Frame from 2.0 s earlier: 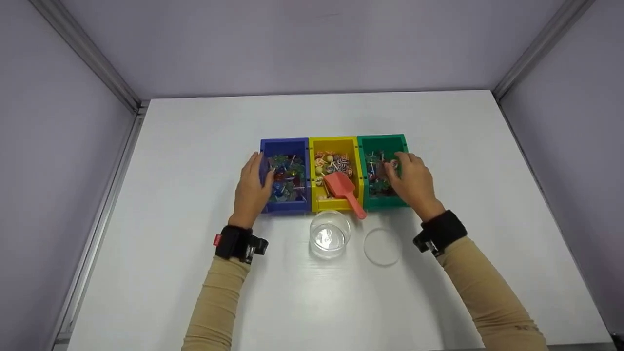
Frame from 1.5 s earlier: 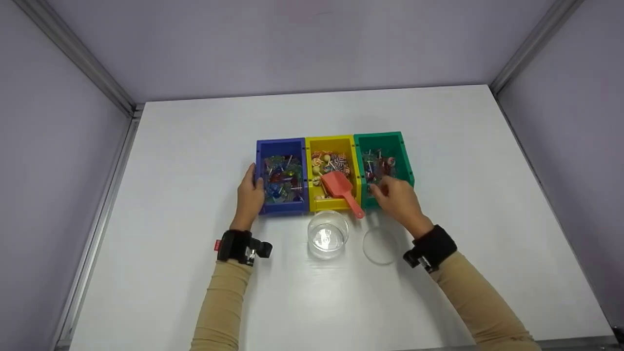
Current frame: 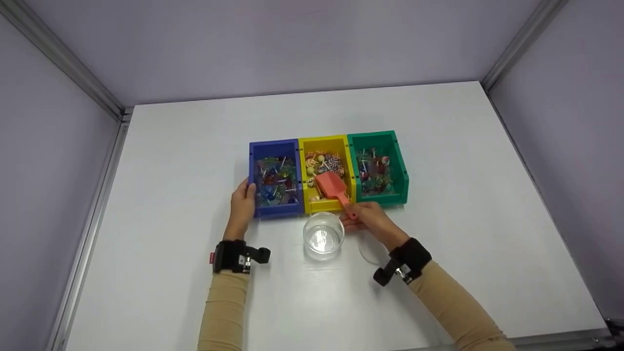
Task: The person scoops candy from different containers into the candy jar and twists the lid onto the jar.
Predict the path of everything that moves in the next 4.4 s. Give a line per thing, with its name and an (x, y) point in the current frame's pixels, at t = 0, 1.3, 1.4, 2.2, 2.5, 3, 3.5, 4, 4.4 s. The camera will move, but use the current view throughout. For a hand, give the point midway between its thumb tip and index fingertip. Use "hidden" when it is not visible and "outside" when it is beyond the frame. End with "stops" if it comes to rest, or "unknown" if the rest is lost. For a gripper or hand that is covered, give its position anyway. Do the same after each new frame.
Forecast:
pink plastic scoop: (333, 187) (336, 187) (338, 187) (354, 195) (374, 193) (387, 186) (394, 182) stops
right hand: (343, 208) (347, 206) (349, 206) (376, 206) (398, 202) (407, 194) (407, 188) (400, 180) (393, 177)

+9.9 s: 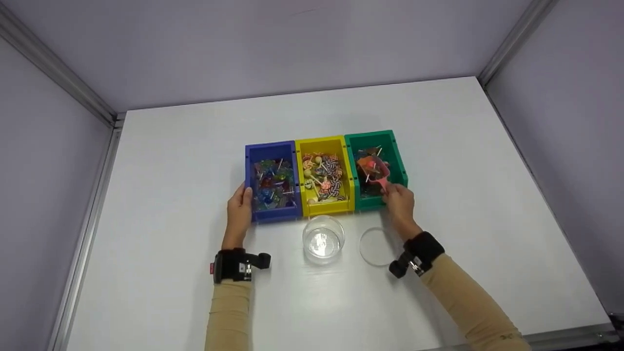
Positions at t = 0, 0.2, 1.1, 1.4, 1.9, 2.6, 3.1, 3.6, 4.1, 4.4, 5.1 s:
pink plastic scoop: (376, 172) (378, 171) (385, 172) (386, 174) (388, 174) (379, 181) (371, 190) (368, 202) (365, 214) (363, 221) (359, 222)
clear plastic jar: (324, 240) (324, 240) (324, 240) (324, 240) (324, 240) (324, 240) (324, 238) (328, 235) (331, 224) stops
left hand: (250, 182) (251, 181) (250, 182) (249, 183) (251, 185) (312, 216) (328, 231) (331, 231) (334, 222) stops
right hand: (385, 185) (388, 184) (400, 185) (401, 186) (403, 186) (401, 191) (392, 197) (392, 207) (391, 215) (390, 219) (384, 223)

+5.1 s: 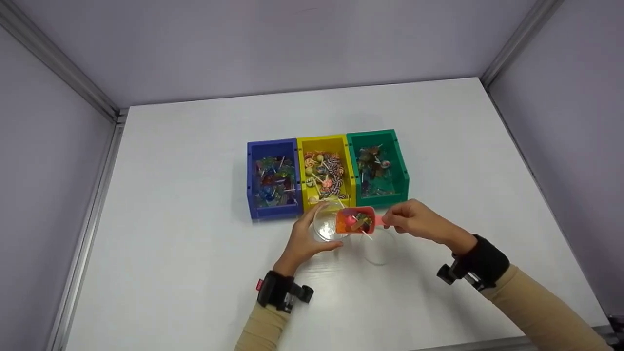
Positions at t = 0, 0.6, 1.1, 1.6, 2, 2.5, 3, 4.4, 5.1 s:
pink plastic scoop: (360, 220) (359, 220) (361, 220) (363, 221) (366, 223) (367, 224) (369, 222) (394, 178) (385, 174)
left hand: (337, 220) (337, 220) (337, 221) (337, 220) (336, 220) (327, 212) (265, 190) (252, 188) (251, 187)
right hand: (384, 222) (384, 222) (385, 223) (386, 223) (390, 225) (390, 227) (393, 224) (409, 177) (391, 170)

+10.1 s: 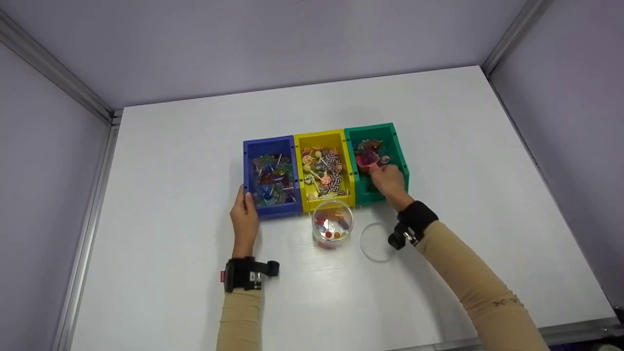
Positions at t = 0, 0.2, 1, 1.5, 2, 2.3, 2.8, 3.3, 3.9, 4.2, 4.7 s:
pink plastic scoop: (369, 163) (369, 163) (372, 165) (374, 165) (377, 166) (378, 166) (380, 168) (380, 175) (375, 191) (369, 209) (364, 218)
left hand: (249, 188) (249, 187) (249, 187) (247, 187) (248, 187) (248, 187) (286, 200) (327, 219) (333, 218) stops
right hand: (373, 172) (372, 173) (379, 175) (381, 178) (385, 179) (387, 180) (392, 183) (394, 189) (394, 203) (390, 217) (385, 224)

